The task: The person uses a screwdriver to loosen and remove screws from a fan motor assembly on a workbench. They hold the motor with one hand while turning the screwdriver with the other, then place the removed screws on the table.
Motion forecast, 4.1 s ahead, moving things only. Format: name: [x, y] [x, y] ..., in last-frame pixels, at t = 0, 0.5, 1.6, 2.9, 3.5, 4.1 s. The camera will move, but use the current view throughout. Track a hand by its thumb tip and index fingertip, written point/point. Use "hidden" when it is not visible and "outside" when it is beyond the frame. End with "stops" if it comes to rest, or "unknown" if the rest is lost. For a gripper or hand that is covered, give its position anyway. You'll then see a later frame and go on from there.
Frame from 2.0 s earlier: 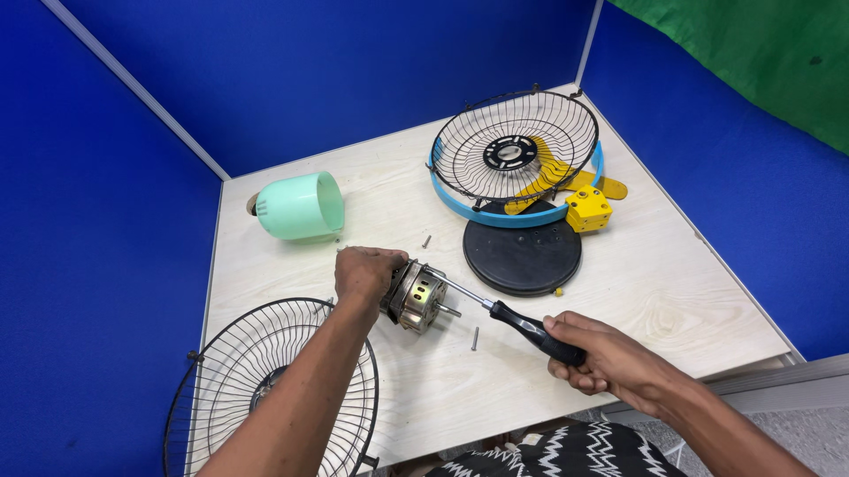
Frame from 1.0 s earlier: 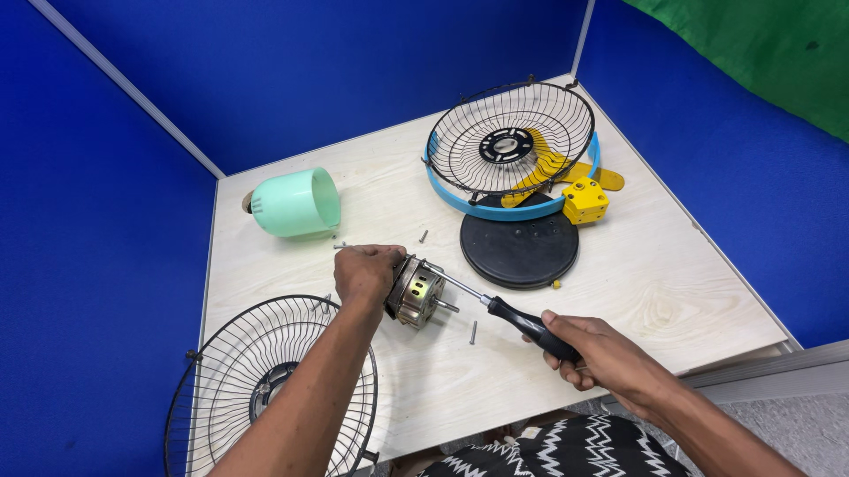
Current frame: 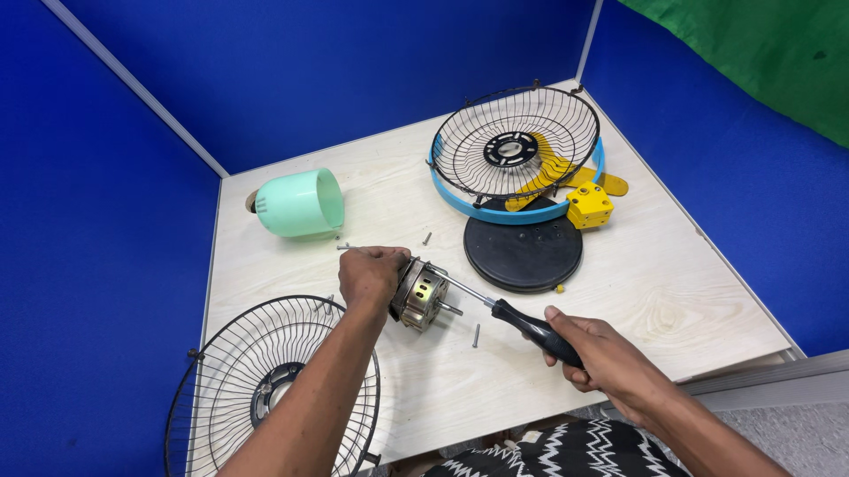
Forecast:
right hand: [548, 314]/[548, 358] [541, 327]/[548, 338] stops

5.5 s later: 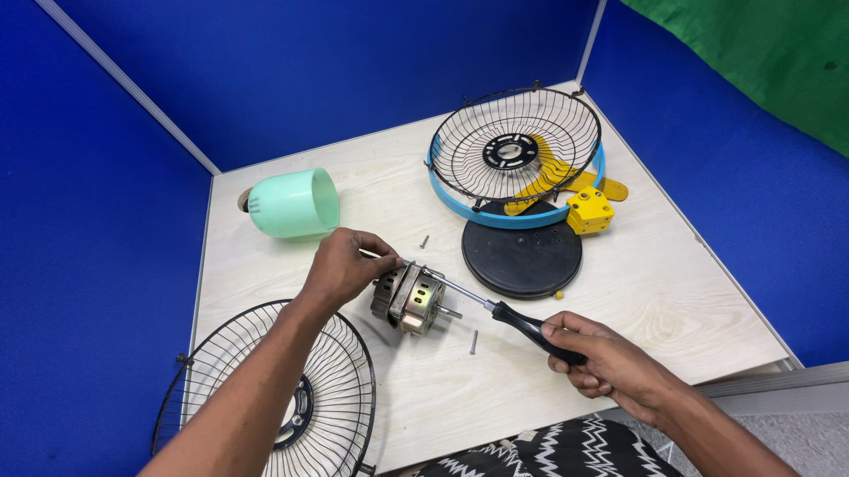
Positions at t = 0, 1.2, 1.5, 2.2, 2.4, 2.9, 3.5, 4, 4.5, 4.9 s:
black-handled screwdriver: [509, 317] [525, 289] [461, 245] [416, 247] [417, 249] [435, 229] [460, 300] [455, 289] [499, 246] [413, 233]
long silver screw: [474, 342] [474, 342] [474, 342] [474, 342] [474, 342] [474, 342] [474, 342] [476, 321] [479, 301] hidden
long silver screw: [424, 269] [424, 269] hidden hidden hidden [444, 257] [438, 225] stops
left hand: [398, 261]/[396, 259] [372, 250]/[371, 257] [384, 253]/[386, 258] [398, 253]/[398, 260] [400, 256]/[401, 261] [385, 259]/[384, 266] [386, 263]/[385, 267] [386, 266]/[387, 268] [385, 269]/[389, 271] [384, 273]/[386, 274]
right hand: [551, 330]/[548, 347] [570, 302]/[563, 317] [487, 280]/[482, 262] [430, 279]/[436, 274] [434, 280]/[441, 275] [446, 259]/[459, 264] [470, 361]/[496, 341] [473, 336]/[491, 323] [489, 310]/[501, 311] [432, 277]/[445, 279]

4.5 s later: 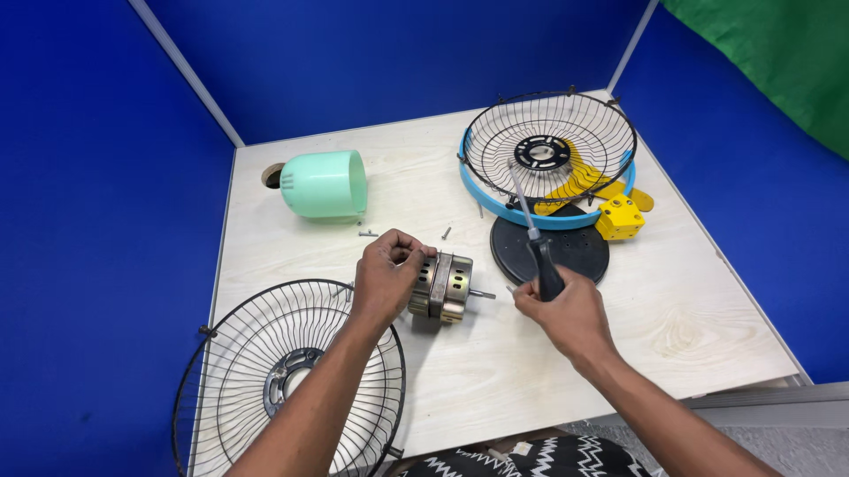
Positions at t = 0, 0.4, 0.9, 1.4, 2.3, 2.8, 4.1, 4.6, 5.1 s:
black-handled screwdriver: [536, 240] [453, 218] [444, 203] [467, 200] [458, 208] [461, 205] [546, 304] stops
long silver screw: [511, 291] hidden hidden hidden hidden hidden [454, 265] stops
left hand: [421, 252]/[425, 253] [420, 256]/[422, 257] [424, 248]/[423, 251] [441, 243]/[433, 245] [440, 249]/[434, 251] [440, 248]/[433, 249] [437, 261]/[435, 258] stops
right hand: [519, 301]/[531, 304] [467, 263]/[480, 267] [455, 257]/[463, 247] [464, 257]/[470, 245] [460, 259]/[479, 258] [461, 261]/[478, 261] [559, 322]/[579, 343] [554, 346]/[571, 334] [575, 342]/[587, 312]

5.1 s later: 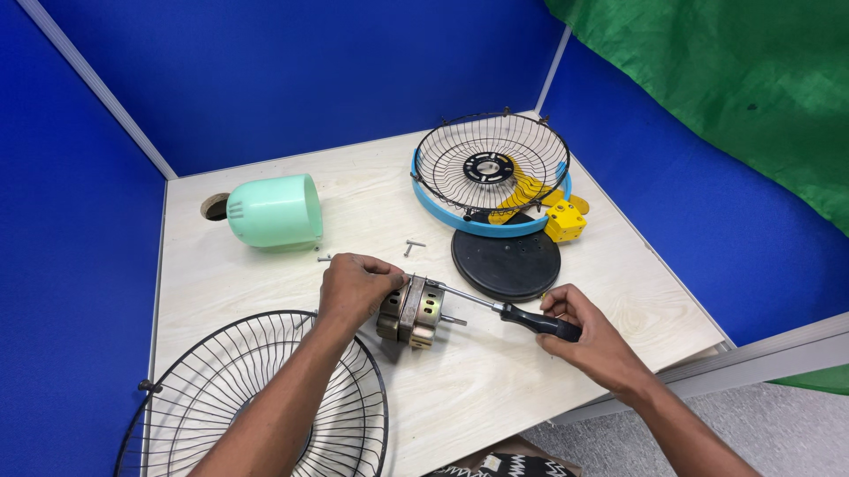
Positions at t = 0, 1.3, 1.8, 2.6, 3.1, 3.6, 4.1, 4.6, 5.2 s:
right hand: [538, 342]/[543, 313] [562, 306]/[558, 327] [562, 310]/[558, 344] [558, 335]/[552, 352] [564, 338]/[563, 348] [565, 328]/[558, 349] [576, 339]/[573, 341] [562, 338]/[563, 344] [575, 311]/[574, 347]

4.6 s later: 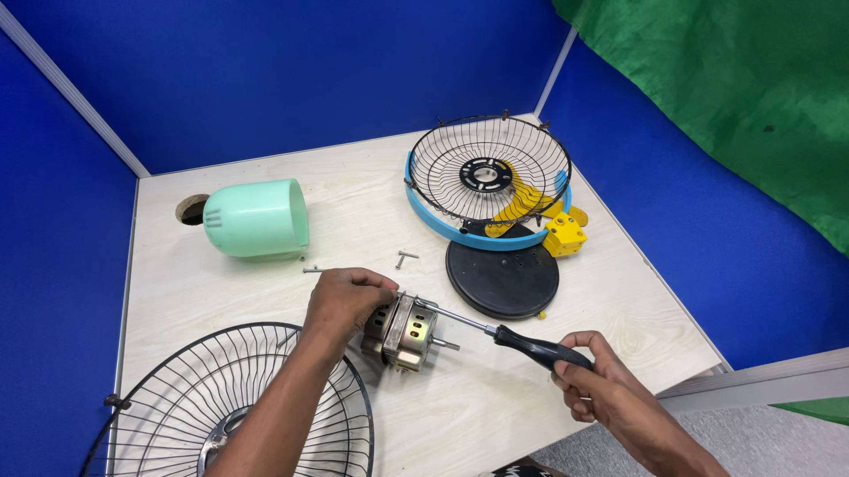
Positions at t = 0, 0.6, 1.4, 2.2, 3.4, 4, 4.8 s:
black-handled screwdriver: [507, 337] [510, 332] [508, 333] [514, 312] [470, 293] [458, 292] [461, 299]
metal fan motor: [401, 331] [403, 330] [401, 331] [403, 331] [367, 302] [359, 293] [360, 296]
left hand: [392, 297]/[393, 294] [389, 299]/[393, 298] [388, 297]/[392, 297] [389, 299]/[393, 299] [353, 266]/[359, 264] [346, 256]/[351, 258] [349, 262]/[352, 261]
right hand: [557, 357]/[558, 362] [573, 332]/[570, 368] [566, 320]/[563, 367] [590, 312]/[573, 321] [522, 304]/[515, 307] [516, 286]/[499, 318] [507, 320]/[513, 324]

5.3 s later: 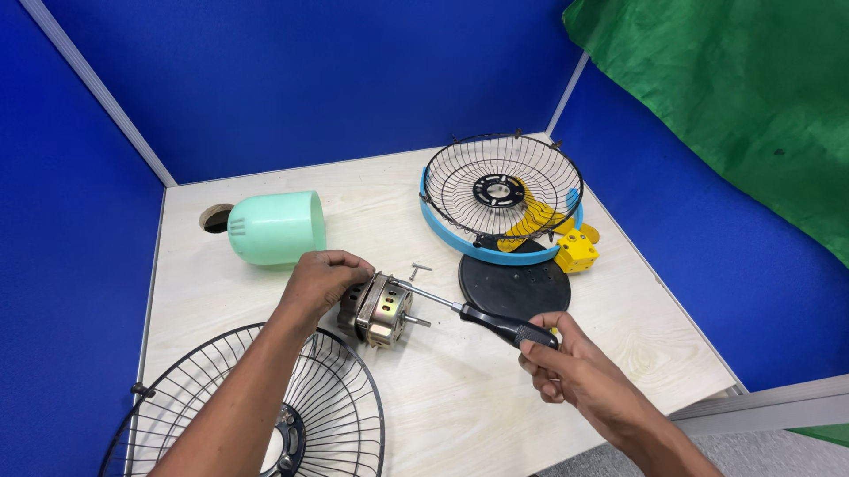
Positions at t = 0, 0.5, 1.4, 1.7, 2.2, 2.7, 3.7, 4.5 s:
black-handled screwdriver: [478, 315] [477, 316] [476, 318] [474, 313] [476, 322] [470, 325] [467, 318] [453, 276]
metal fan motor: [377, 310] [377, 309] [376, 311] [378, 312] [387, 312] [385, 314] [384, 309] [378, 265]
left hand: [367, 276]/[370, 276] [367, 275]/[370, 274] [369, 276]/[375, 274] [365, 276]/[369, 279] [385, 273]/[375, 277] [385, 282]/[374, 277] [385, 277]/[375, 271] [385, 232]/[373, 228]
right hand: [519, 338]/[525, 336] [519, 341]/[523, 335] [531, 321]/[530, 359] [526, 325]/[527, 351] [528, 324]/[519, 351] [524, 341]/[515, 366] [528, 321]/[513, 372] [482, 300]/[486, 311]

